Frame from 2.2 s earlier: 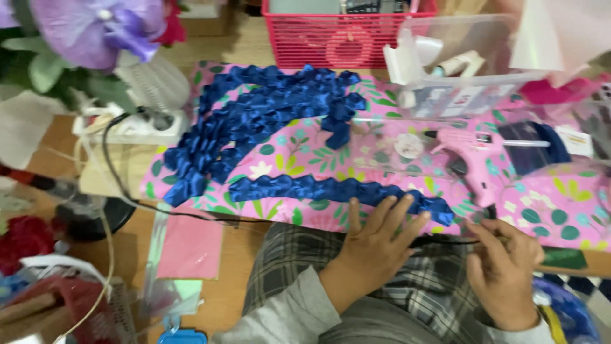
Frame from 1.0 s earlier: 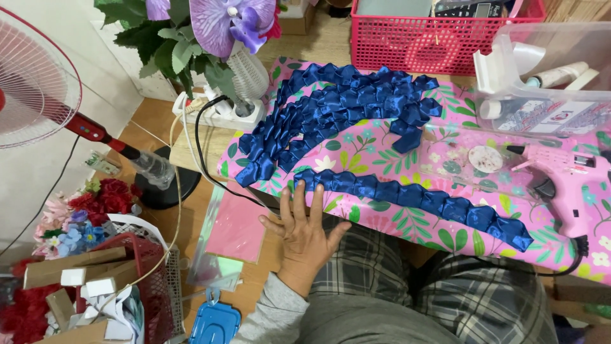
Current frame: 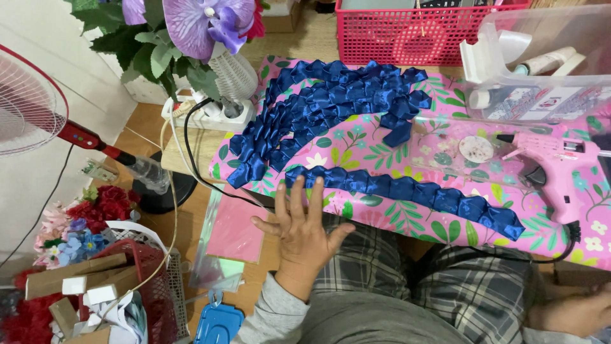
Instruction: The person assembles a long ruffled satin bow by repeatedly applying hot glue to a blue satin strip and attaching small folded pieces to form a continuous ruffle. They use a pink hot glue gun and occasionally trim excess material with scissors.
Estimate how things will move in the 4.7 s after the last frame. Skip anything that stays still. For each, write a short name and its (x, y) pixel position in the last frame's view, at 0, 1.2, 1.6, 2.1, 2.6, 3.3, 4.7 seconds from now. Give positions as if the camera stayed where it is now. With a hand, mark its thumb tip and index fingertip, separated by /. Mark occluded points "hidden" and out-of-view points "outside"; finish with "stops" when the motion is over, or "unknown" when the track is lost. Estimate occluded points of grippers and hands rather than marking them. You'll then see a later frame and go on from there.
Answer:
long blue satin ruffle strip: (405, 188) (412, 195) (413, 195) (412, 199) (365, 191) (358, 189) (351, 194)
pink hot glue gun: (557, 161) (557, 161) (557, 161) (557, 161) (557, 161) outside (535, 250)
left hand: (355, 228)/(321, 181) (450, 257)/(419, 205) (481, 272)/(461, 207) (481, 269)/(463, 210) (405, 239)/(391, 191) (459, 270)/(451, 213) (453, 273)/(448, 223)

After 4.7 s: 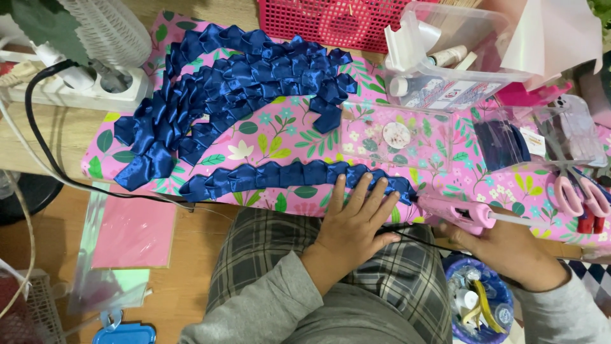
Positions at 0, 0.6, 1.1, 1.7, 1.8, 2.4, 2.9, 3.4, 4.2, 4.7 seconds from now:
long blue satin ruffle strip: (299, 173) (308, 171) (330, 157) (330, 157) (330, 157) (330, 157) (325, 156) stops
pink hot glue gun: (458, 210) (463, 136) (496, 117) stops
small folded blue satin piece: (327, 118) (327, 118) (325, 111) (364, 142) (371, 149) (432, 198) (444, 178) (428, 173) (437, 165) (446, 163)
left hand: (400, 239)/(397, 195) (408, 242)/(401, 190) (366, 143)/(346, 114) (369, 131)/(361, 116) (361, 130)/(355, 115) (422, 205)/(442, 202) (414, 202)/(420, 175) (412, 204)/(417, 172) (428, 204)/(415, 170) (424, 204)/(417, 169)
right hand: (447, 228)/(445, 214) (455, 148)/(463, 163) (468, 151)/(472, 162) (468, 181)/(476, 175) (465, 183)/(472, 177) (434, 212)/(451, 174) (451, 185)/(461, 183) (432, 180)/(435, 175) (432, 190)/(430, 172) (427, 194)/(420, 173)

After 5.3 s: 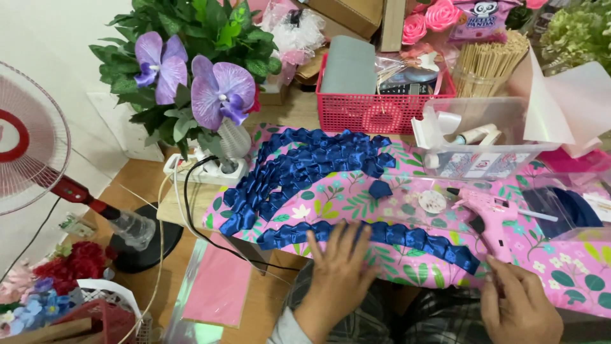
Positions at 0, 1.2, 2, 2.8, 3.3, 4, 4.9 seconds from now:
long blue satin ruffle strip: (372, 232) (385, 203) (377, 206) (369, 210) (356, 212) (353, 215) (351, 221)
small folded blue satin piece: (468, 262) (468, 262) (505, 252) (488, 250) (458, 235) (448, 228) (438, 227)
left hand: (377, 268)/(367, 229) (287, 224)/(265, 210) (280, 224)/(278, 213) (273, 228)/(271, 216) (270, 230)/(268, 218) (268, 234)/(267, 223) (263, 240)/(262, 229)
right hand: (497, 273)/(490, 257) (517, 293)/(525, 274) (489, 259)/(494, 236) (459, 248)/(487, 217) (455, 221)/(449, 215) (450, 216)/(439, 211) (441, 216)/(446, 217)

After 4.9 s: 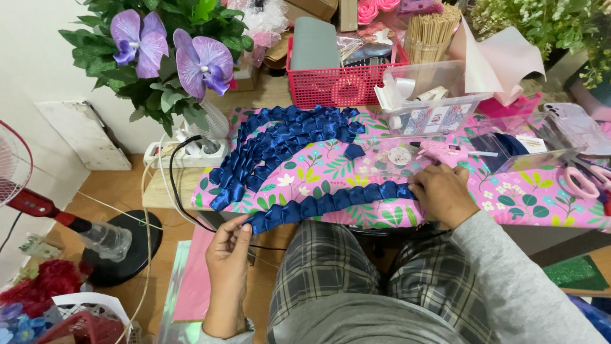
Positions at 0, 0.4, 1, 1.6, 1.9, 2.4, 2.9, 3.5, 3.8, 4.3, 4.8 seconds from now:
long blue satin ruffle strip: (330, 202) (332, 204) (321, 203) (289, 175) (283, 181) (289, 179) (292, 169) (294, 163) (290, 162) (299, 160) (301, 158)
small folded blue satin piece: (409, 192) (413, 191) (397, 150) (358, 123) (343, 119) (339, 133) (343, 135) hidden hidden hidden hidden
left hand: (248, 228)/(246, 218) (245, 232)/(244, 223) (223, 237)/(220, 229) (196, 235)/(193, 227) (196, 232)/(193, 224) (212, 235)/(210, 223) (261, 224)/(255, 208) (282, 202)/(276, 182) (283, 197)/(278, 179) (286, 195)/(282, 176) (287, 194)/(282, 176)
right hand: (411, 187)/(415, 187) (414, 185)/(421, 187) (399, 145)/(407, 145) (359, 111)/(368, 117) (344, 109)/(352, 111) (340, 121)/(344, 123) (342, 144)/(351, 149) (341, 194)/(343, 194) (334, 235)/(338, 231) (408, 287)/(406, 283) (602, 335)/(604, 329)

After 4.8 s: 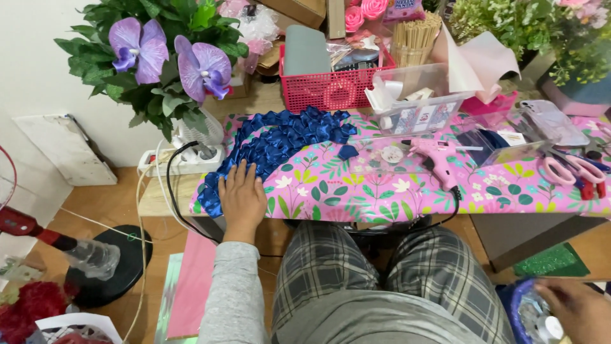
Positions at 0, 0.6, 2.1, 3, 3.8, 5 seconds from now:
long blue satin ruffle strip: (269, 146) (266, 153) (266, 153) (273, 169) (290, 168) (271, 164)
left hand: (257, 179)/(253, 164) (299, 178)/(294, 165) (255, 248)/(223, 237) (229, 225)/(214, 201) (256, 238)/(263, 220) (205, 199)/(210, 182)
right hand: (536, 287)/(538, 283) (543, 274)/(549, 252) (511, 279)/(508, 275) (530, 288)/(532, 278) (366, 219)/(358, 200) (483, 246)/(480, 235)

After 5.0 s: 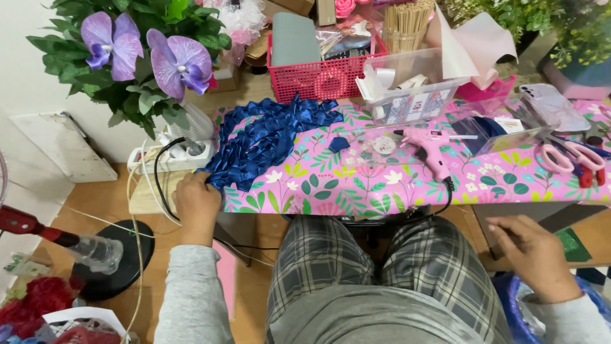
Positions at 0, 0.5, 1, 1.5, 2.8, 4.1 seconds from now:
left hand: (205, 190)/(210, 173) (203, 185)/(205, 179) (199, 187)/(205, 174) (326, 195)/(329, 175) (352, 169)/(352, 160) (473, 239)/(474, 237)

